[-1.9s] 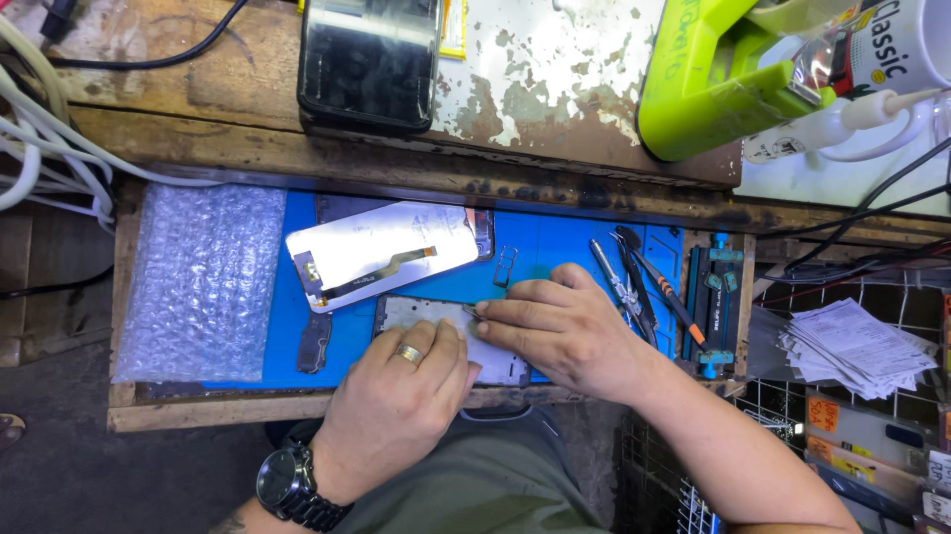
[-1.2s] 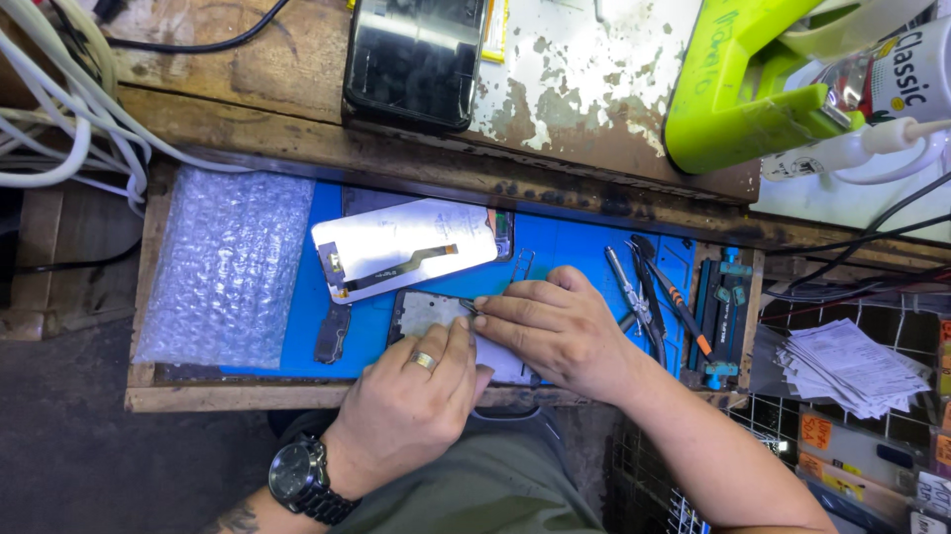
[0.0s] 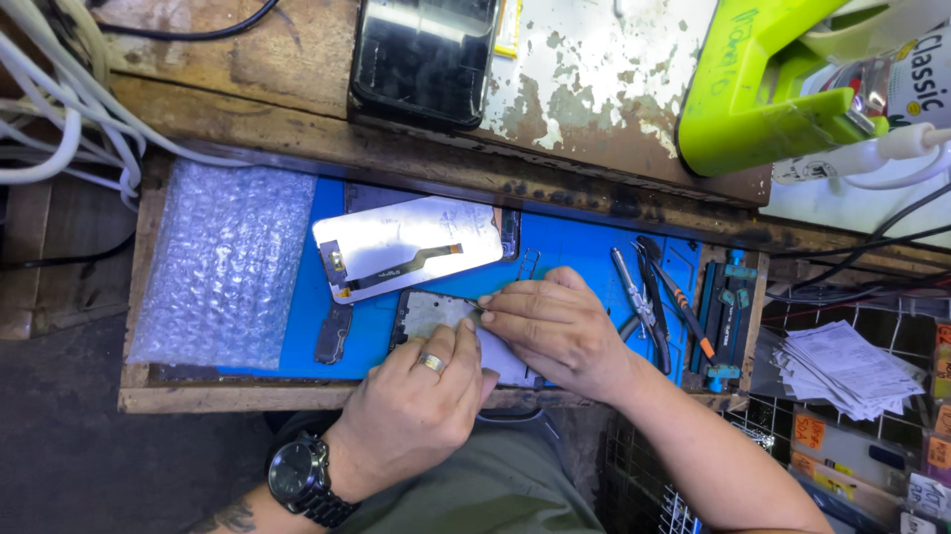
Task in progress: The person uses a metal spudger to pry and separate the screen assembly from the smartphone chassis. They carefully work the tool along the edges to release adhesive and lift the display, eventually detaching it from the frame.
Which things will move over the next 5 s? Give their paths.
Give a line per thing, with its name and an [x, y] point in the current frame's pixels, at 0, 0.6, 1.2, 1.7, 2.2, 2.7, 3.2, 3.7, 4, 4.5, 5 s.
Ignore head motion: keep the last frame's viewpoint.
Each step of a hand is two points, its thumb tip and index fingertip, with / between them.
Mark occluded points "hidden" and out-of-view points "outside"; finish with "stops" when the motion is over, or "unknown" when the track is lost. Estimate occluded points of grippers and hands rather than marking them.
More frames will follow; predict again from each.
wood-handled metal spudger: [477, 306] [472, 304] [450, 306] [494, 310] [493, 311] [459, 307] [480, 310] [474, 311] [475, 314] [485, 317] [482, 318]
right hand: [501, 336]/[486, 316] [499, 332]/[481, 317] [483, 332]/[462, 310] [523, 342]/[505, 321] [523, 344]/[503, 322] [486, 336]/[466, 314] [509, 343]/[488, 321] [501, 341]/[481, 320] [502, 342]/[483, 321] stops

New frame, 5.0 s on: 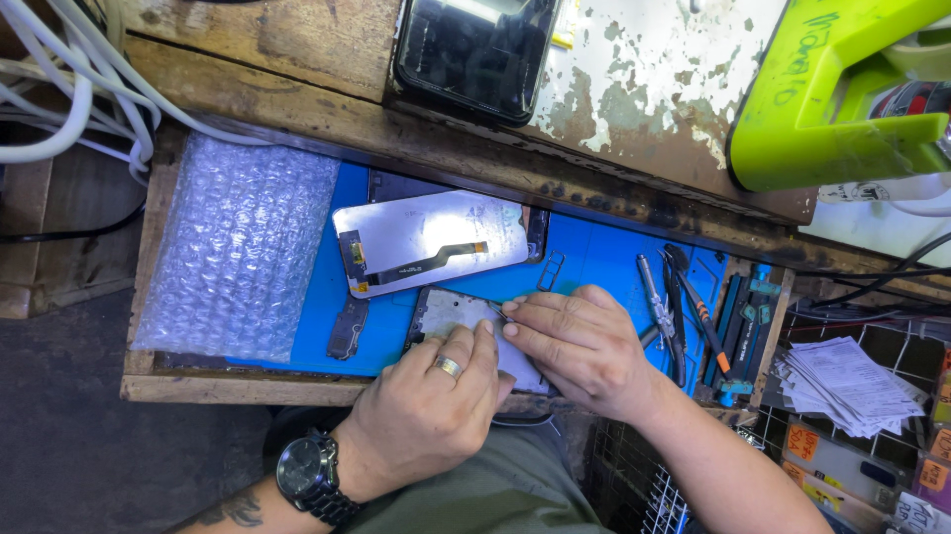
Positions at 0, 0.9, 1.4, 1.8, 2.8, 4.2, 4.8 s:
wood-handled metal spudger: [502, 314] [497, 311] [481, 305] [502, 312] [495, 307] [498, 306] [508, 290]
right hand: [522, 347]/[509, 322] [515, 349]/[504, 320] [507, 346]/[490, 316] [522, 349]/[510, 324] [514, 352]/[502, 319] [519, 340]/[505, 319] [520, 333]/[511, 304]

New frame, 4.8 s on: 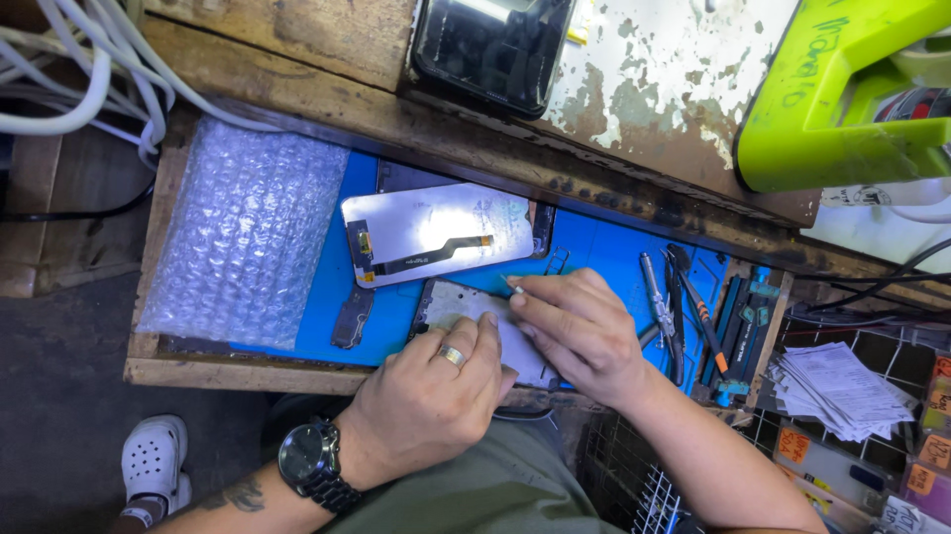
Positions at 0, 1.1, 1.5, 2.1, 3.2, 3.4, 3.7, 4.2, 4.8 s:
wood-handled metal spudger: [511, 286] [608, 346] [612, 390] [631, 443] [620, 433] [615, 436] [610, 436] [601, 422] [641, 426]
grey smartphone chassis: [487, 335] [499, 349] [510, 347] [517, 342] [508, 331] [506, 338] stops
left hand: [504, 379]/[488, 334] [397, 390]/[406, 348] [437, 390]/[433, 343] [519, 403]/[527, 342] [515, 392]/[520, 334] [521, 392]/[525, 334] [521, 393]/[524, 335] stops
right hand: [523, 330]/[514, 300] [608, 372]/[607, 339] [599, 389]/[608, 365] [604, 416]/[609, 410] [593, 400]/[606, 397] [588, 399]/[602, 401] [585, 403]/[604, 402] [581, 399]/[603, 398] [616, 400]/[627, 390]

